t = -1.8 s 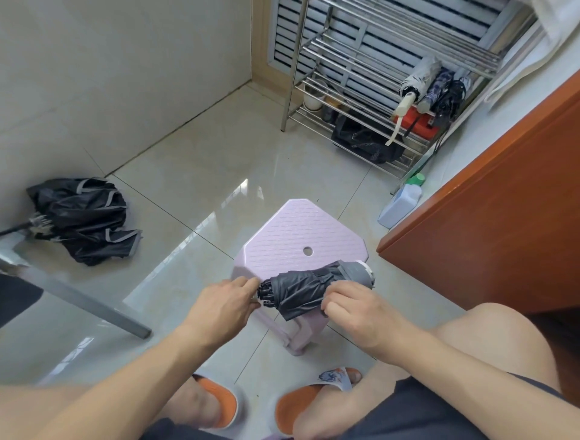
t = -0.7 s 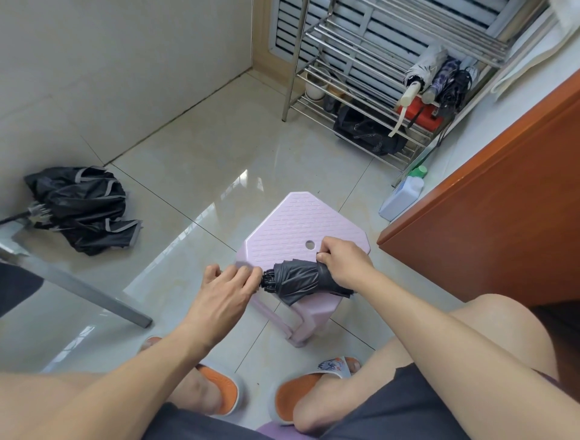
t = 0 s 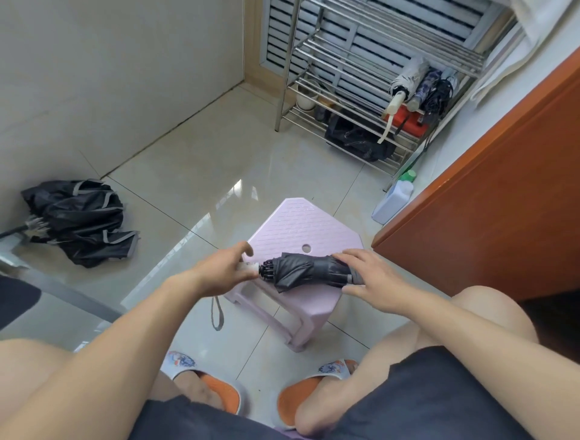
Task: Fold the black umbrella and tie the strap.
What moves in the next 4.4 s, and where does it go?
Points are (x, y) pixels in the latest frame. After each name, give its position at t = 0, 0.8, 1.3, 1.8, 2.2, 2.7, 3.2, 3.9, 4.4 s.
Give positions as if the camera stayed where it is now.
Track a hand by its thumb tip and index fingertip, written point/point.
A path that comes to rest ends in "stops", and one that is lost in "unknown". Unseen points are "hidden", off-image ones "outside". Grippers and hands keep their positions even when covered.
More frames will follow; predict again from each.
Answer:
left hand: (258, 270)/(253, 257) (289, 263)/(286, 265) (275, 273)/(279, 264) (281, 272)/(283, 266) (276, 268)/(280, 266) (280, 274)/(282, 268) (274, 262)/(274, 264) (280, 265)/(281, 265) (292, 255)/(283, 261)
right hand: (340, 285)/(336, 257) (335, 253)/(342, 256) (341, 255)/(350, 258) (340, 255)/(348, 258) (338, 248)/(342, 257) (341, 249)/(341, 256) (345, 248)/(347, 257) stops

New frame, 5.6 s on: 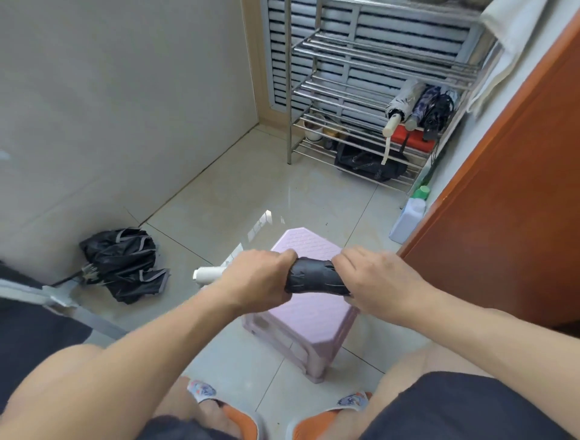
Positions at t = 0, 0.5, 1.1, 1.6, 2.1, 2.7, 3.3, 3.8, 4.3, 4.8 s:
black folding umbrella with white handle: (301, 276) (307, 282) (291, 281) (284, 283) (286, 305) (284, 320) (288, 324) (284, 343) (291, 335) (288, 328)
left hand: (281, 288)/(286, 268) (259, 288)/(272, 287) (254, 292)/(255, 278) (264, 306)/(261, 292) (283, 332)/(265, 314) (288, 350)/(261, 330) (288, 333)/(273, 325) (284, 359)/(273, 349) (291, 367)/(273, 322) (279, 355)/(250, 329)
right hand: (355, 283)/(350, 274) (351, 297)/(348, 278) (352, 271)/(347, 268) (348, 254)/(352, 259) (343, 302)/(349, 284) (331, 308)/(325, 294) (339, 307)/(328, 272) (345, 315)/(337, 302) (349, 323)/(337, 301) (363, 332)/(342, 286)

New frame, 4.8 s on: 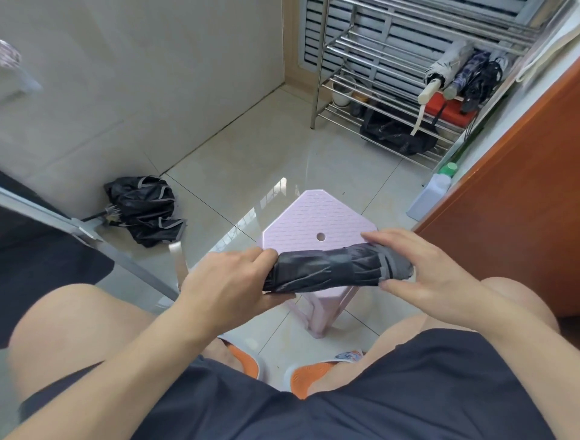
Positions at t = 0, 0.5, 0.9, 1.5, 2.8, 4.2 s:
black folding umbrella with white handle: (304, 271) (305, 280) (310, 280) (307, 281) (302, 281) (303, 257)
left hand: (293, 293)/(266, 270) (298, 297)/(290, 271) (291, 288)/(283, 279) (292, 280)/(287, 249) (287, 275)/(277, 262) (289, 262)/(288, 267)
right hand: (374, 283)/(360, 237) (366, 270)/(361, 262) (377, 265)/(363, 248) (372, 257)/(372, 252) (367, 258)/(371, 265) (345, 244)/(346, 245)

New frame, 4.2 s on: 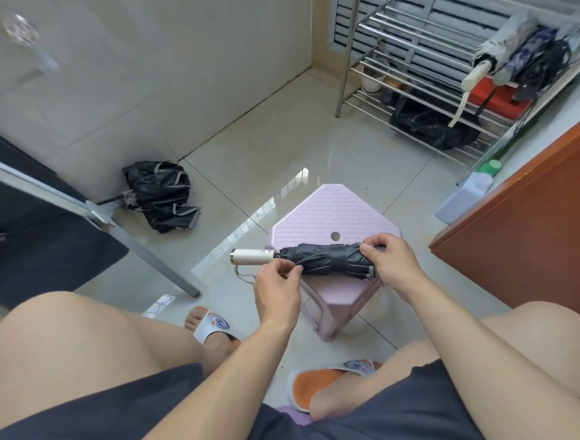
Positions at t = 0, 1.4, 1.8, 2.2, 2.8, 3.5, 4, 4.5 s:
left hand: (297, 263)/(296, 269) (301, 266)/(301, 271) (303, 260)/(302, 265) (290, 255)/(293, 268) (301, 257)/(296, 263) (301, 248)/(296, 257) (316, 241)/(305, 251) (329, 257)/(322, 247)
right hand: (362, 247)/(362, 249) (362, 245)/(362, 248) (362, 247)/(363, 248) (361, 247)/(363, 248) (359, 248)/(363, 249) (355, 245)/(357, 246) (360, 242)/(360, 248) (345, 267)/(355, 264)

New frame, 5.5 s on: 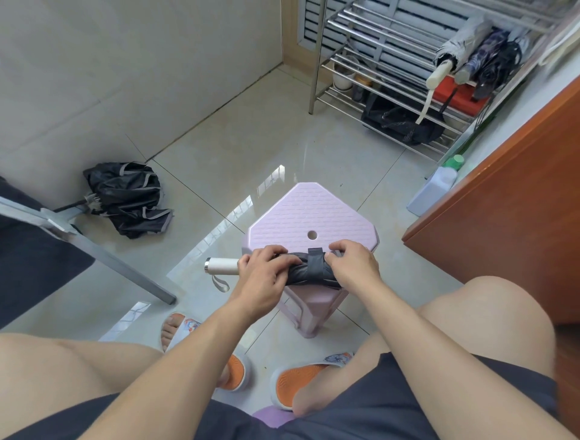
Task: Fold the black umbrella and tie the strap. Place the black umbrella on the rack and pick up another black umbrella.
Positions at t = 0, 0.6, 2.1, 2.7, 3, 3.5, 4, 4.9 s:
black folding umbrella with white handle: (295, 269) (298, 267) (302, 284) (319, 263) (361, 224) (326, 175) (341, 59) (428, 39)
left hand: (283, 264)/(300, 260) (285, 262)/(304, 251) (282, 277)/(277, 266) (308, 275)/(310, 233) (335, 229)/(337, 211) (304, 207)/(299, 185) (358, 58)/(354, 83) (321, 89)/(328, 92)
right hand: (328, 251)/(328, 249) (339, 253)/(339, 249) (344, 257)/(342, 267) (360, 265)/(348, 256) (413, 227)/(408, 216) (393, 166)/(410, 158) (342, 101)/(332, 121) (401, 58)/(403, 65)

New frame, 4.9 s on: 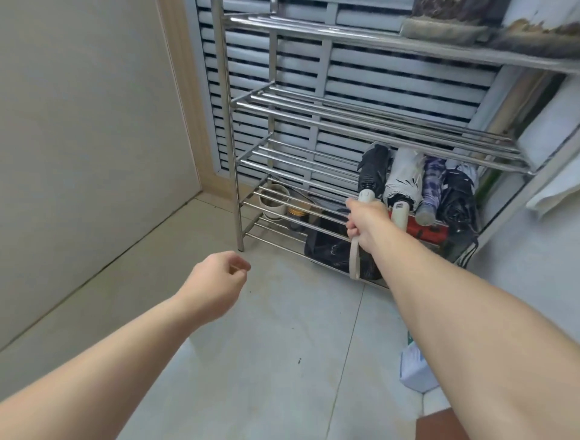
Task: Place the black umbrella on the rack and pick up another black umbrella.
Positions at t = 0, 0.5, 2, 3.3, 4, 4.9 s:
black folding umbrella with white handle: (371, 179) (385, 181) stops
left hand: (239, 269)/(251, 269) (188, 329)/(200, 327) outside unknown
right hand: (344, 202)/(348, 209) (310, 252)/(327, 221) outside unknown

